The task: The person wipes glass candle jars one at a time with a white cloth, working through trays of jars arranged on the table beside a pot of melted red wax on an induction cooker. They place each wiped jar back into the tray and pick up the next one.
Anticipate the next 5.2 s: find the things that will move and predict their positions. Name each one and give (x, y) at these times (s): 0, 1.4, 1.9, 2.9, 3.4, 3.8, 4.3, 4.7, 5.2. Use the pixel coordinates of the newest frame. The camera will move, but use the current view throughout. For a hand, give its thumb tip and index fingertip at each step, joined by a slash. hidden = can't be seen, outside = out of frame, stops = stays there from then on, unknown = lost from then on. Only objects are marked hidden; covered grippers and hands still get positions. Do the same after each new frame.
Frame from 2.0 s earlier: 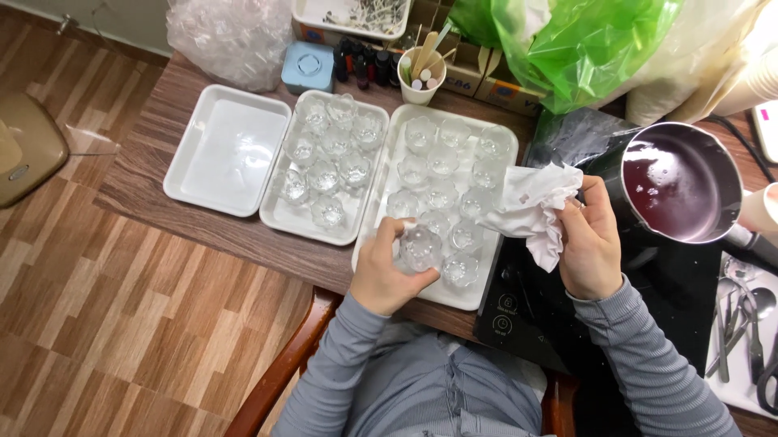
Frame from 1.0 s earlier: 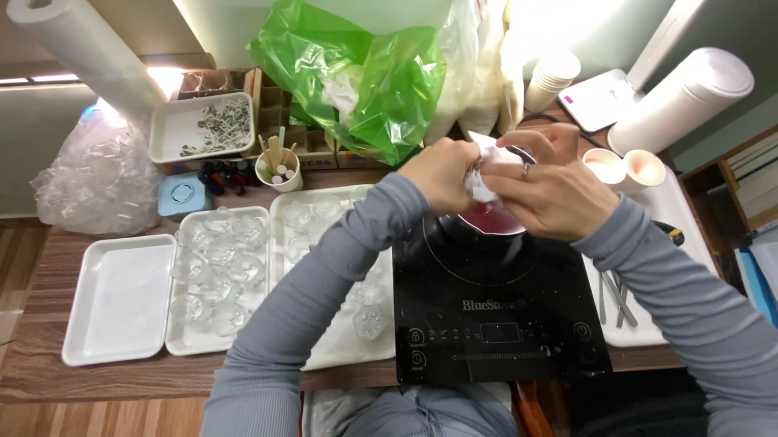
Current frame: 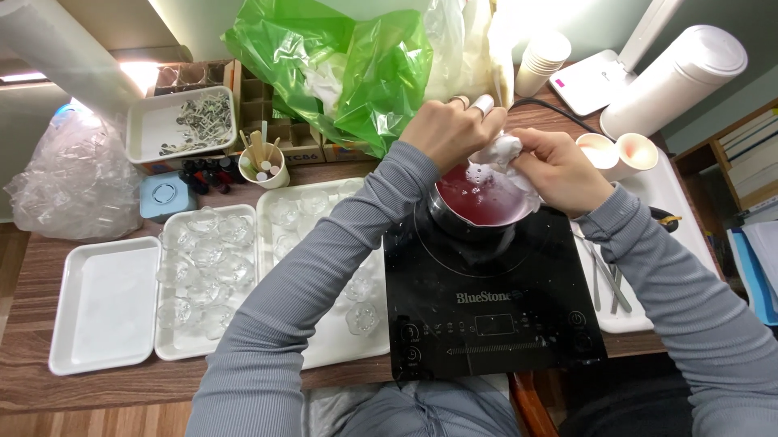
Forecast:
white wiping cloth: (504, 158) (483, 155) (487, 154) (482, 156) (485, 154) (497, 166) (505, 149) (500, 146) (500, 160)
clear glass candle jar: (484, 146) (471, 156) (474, 152) (474, 154) (477, 151) (466, 143) (453, 137) (444, 141) (440, 143)
left hand: (485, 121)/(480, 115) (467, 156)/(462, 135) (457, 138)/(466, 128) (463, 146)/(468, 134) (464, 138)/(469, 131) (441, 141)/(453, 121) (434, 149)/(444, 116) (438, 157)/(442, 122) (441, 165)/(438, 127)
right hand: (508, 158)/(489, 151) (491, 175)/(478, 166) (508, 161)/(486, 152) (493, 164)/(485, 156) (506, 161)/(493, 160) (492, 195)/(495, 156) (489, 162)/(509, 126) (501, 158)/(493, 131) (495, 149)/(494, 128)

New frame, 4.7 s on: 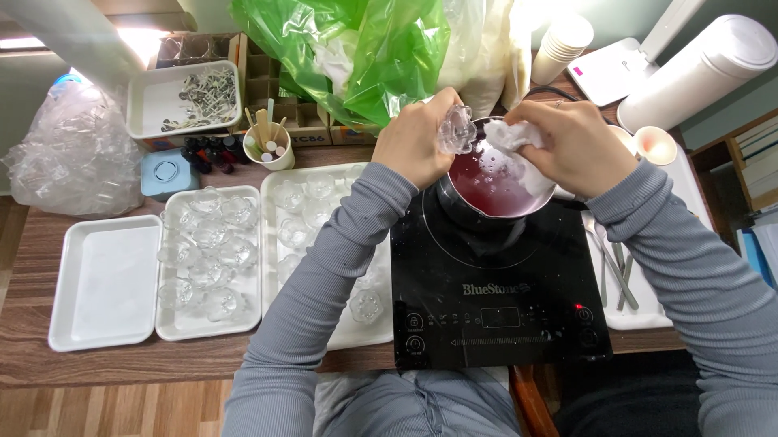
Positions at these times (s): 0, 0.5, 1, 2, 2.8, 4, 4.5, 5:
white wiping cloth: (514, 137) (513, 151) (541, 117) (487, 140) (507, 150) (511, 129) (504, 131) (531, 134)
clear glass candle jar: (456, 130) (451, 132) (457, 138) (472, 140) (484, 146) (445, 102) (445, 107) (437, 94)
left hand: (448, 146)/(455, 110) (452, 155)/(450, 115) (462, 168)/(460, 114) (486, 137)/(470, 110) (483, 126)/(484, 118) (484, 126)/(463, 87) (477, 131)/(464, 96) (485, 113)/(459, 88)
right hand: (515, 149)/(508, 121) (509, 140)/(508, 118) (540, 114)/(544, 98) (498, 177)/(476, 156) (540, 162)/(498, 157) (549, 119)/(528, 87) (565, 128)/(529, 131) (548, 125)/(541, 82)

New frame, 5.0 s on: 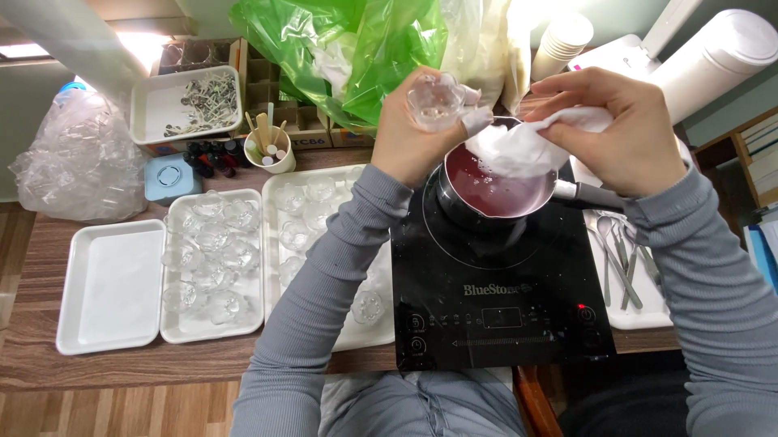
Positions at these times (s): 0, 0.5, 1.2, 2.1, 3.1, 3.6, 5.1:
white wiping cloth: (529, 140) (540, 131) (533, 113) (523, 140) (483, 143) (496, 161) (501, 134)
clear glass candle jar: (435, 101) (480, 124) (466, 118) (466, 116) (471, 151) (483, 144) (483, 142)
left hand: (483, 119)/(458, 95) (497, 157)/(494, 112) (489, 146)/(479, 113) (505, 141)/(489, 115) (490, 169)/(474, 148) (469, 143)/(469, 128) (480, 167)/(480, 128)
right hand: (546, 131)/(539, 88) (540, 112)/(560, 68) (543, 103)/(533, 96) (541, 141)/(509, 130) (494, 162)/(478, 140) (487, 172)/(471, 157) (517, 156)/(495, 142)

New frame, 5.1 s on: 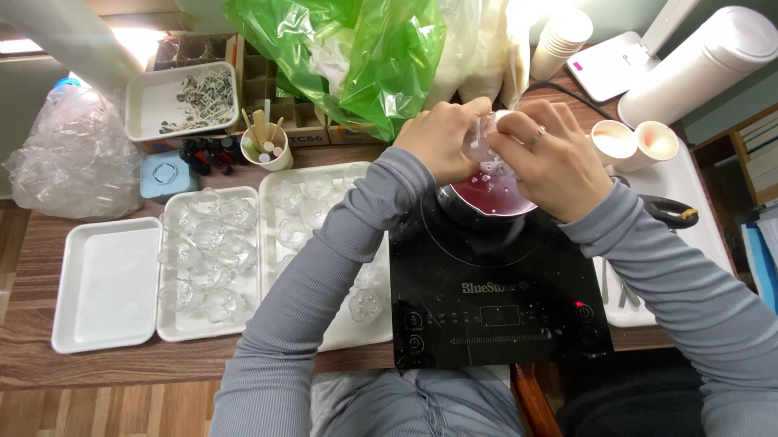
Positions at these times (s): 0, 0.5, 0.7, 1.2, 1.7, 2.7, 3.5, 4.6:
white wiping cloth: (498, 131) (507, 150) (512, 140) (513, 138) (511, 139) (517, 137) (526, 128) (523, 136)
clear glass candle jar: (480, 140) (487, 135) (491, 129) (493, 130) (489, 129) (493, 129) (464, 120) (428, 168)
left hand: (477, 165)/(477, 126) (481, 141)/(479, 118) (486, 149)/(480, 113) (477, 135)/(480, 114) (468, 128)/(475, 108) (489, 135)/(479, 118) (448, 127)/(442, 105) (434, 174)/(414, 159)
right hand: (515, 154)/(492, 140) (499, 148)/(485, 135) (506, 135)/(493, 122) (506, 134)/(491, 126) (506, 132)/(494, 119) (483, 160)/(487, 128) (508, 143)/(504, 119) (501, 164)/(496, 156)

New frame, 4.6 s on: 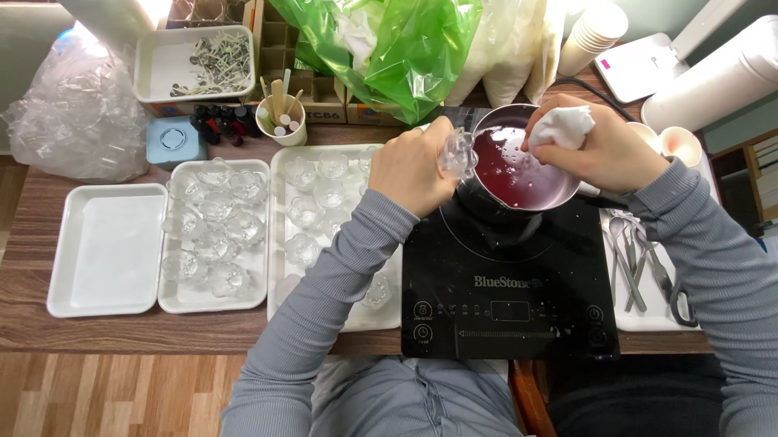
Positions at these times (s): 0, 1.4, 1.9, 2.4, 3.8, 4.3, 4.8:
white wiping cloth: (560, 129) (414, 218) (402, 251) (419, 243) (551, 204) (549, 161) (547, 150)
clear glass candle jar: (457, 154) (343, 248) (327, 306) (326, 296) hidden hidden hidden
clear glass candle jar: (374, 289) (374, 289) (374, 289) (374, 289) (445, 210) (513, 149) (522, 146)
left hand: (462, 162)/(443, 144) (369, 263)/(337, 221) (337, 325)/(318, 286) (351, 312)/(326, 281) (454, 242)/(454, 192) (528, 182)/(533, 151) (509, 164)/(519, 127)
right hand: (534, 156)/(529, 147) (398, 226)/(397, 203) (391, 257)/(387, 240) (416, 235)/(407, 224) (547, 189)/(575, 191) (568, 173)/(539, 151) (546, 155)/(535, 138)

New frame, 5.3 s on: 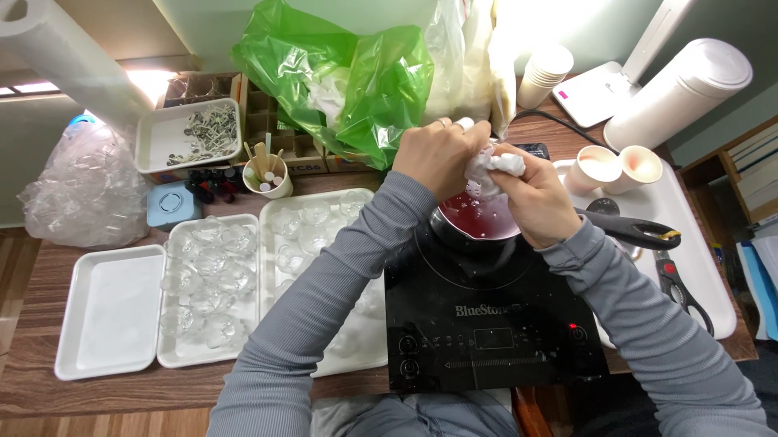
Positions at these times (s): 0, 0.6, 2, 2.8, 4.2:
white wiping cloth: (498, 166) (504, 166) (503, 171) (497, 167) (518, 130)
clear glass candle jar: (479, 164) (488, 159) (486, 164) (457, 148) (440, 155)
left hand: (474, 154)/(469, 144) (473, 153)/(477, 143) (480, 163)/(476, 149) (453, 150)/(446, 135) (463, 184)/(438, 138)
right hand: (492, 174)/(483, 155) (494, 173)/(483, 161) (498, 173)/(489, 172) (513, 160)/(500, 143) (520, 147)/(505, 132)

